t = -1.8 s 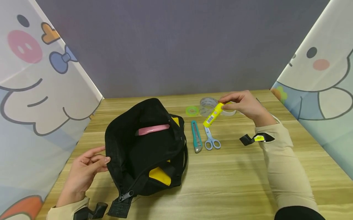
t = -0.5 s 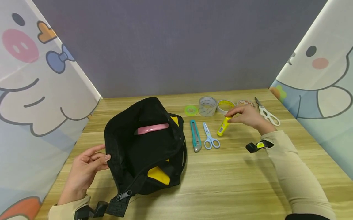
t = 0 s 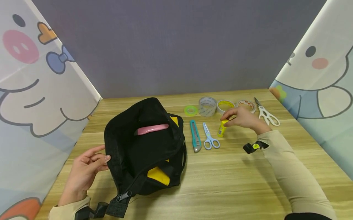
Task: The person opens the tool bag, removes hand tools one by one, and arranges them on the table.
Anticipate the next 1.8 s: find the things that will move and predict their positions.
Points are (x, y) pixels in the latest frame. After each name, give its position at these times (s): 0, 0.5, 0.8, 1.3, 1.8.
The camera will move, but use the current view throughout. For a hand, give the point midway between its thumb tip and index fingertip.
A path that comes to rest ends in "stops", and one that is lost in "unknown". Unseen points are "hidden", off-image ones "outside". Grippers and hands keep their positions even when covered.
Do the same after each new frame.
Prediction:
right hand: (224, 124) (225, 123) (225, 114) (211, 106) unknown

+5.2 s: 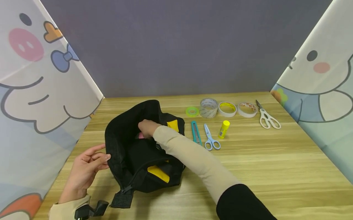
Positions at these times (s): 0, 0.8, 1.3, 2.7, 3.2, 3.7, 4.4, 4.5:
pink utility knife: (142, 136) (142, 137) (149, 136) (154, 121) (160, 117) (164, 114) (169, 108) (168, 108)
right hand: (143, 136) (145, 139) (144, 137) (144, 109) (156, 101) (169, 100) (187, 102) (188, 102)

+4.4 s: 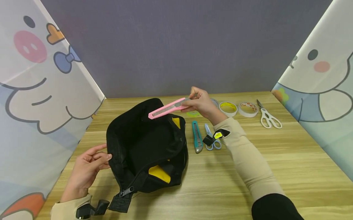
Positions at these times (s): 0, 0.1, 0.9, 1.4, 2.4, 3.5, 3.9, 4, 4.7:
pink utility knife: (169, 108) (169, 108) (179, 101) (189, 93) (224, 80) (246, 94) (249, 102) (249, 105) (247, 118)
right hand: (187, 102) (188, 102) (195, 99) (203, 98) (225, 95) (252, 111) (258, 119) (258, 121) (255, 134)

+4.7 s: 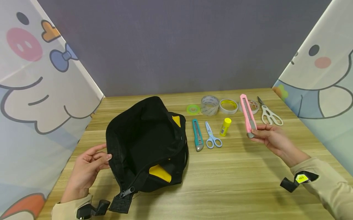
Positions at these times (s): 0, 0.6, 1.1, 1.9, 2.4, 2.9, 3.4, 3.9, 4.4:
pink utility knife: (248, 116) (244, 123) (241, 129) (239, 134) stops
right hand: (257, 132) (252, 138) (248, 143) (246, 145) (245, 145) (245, 145) (246, 145) stops

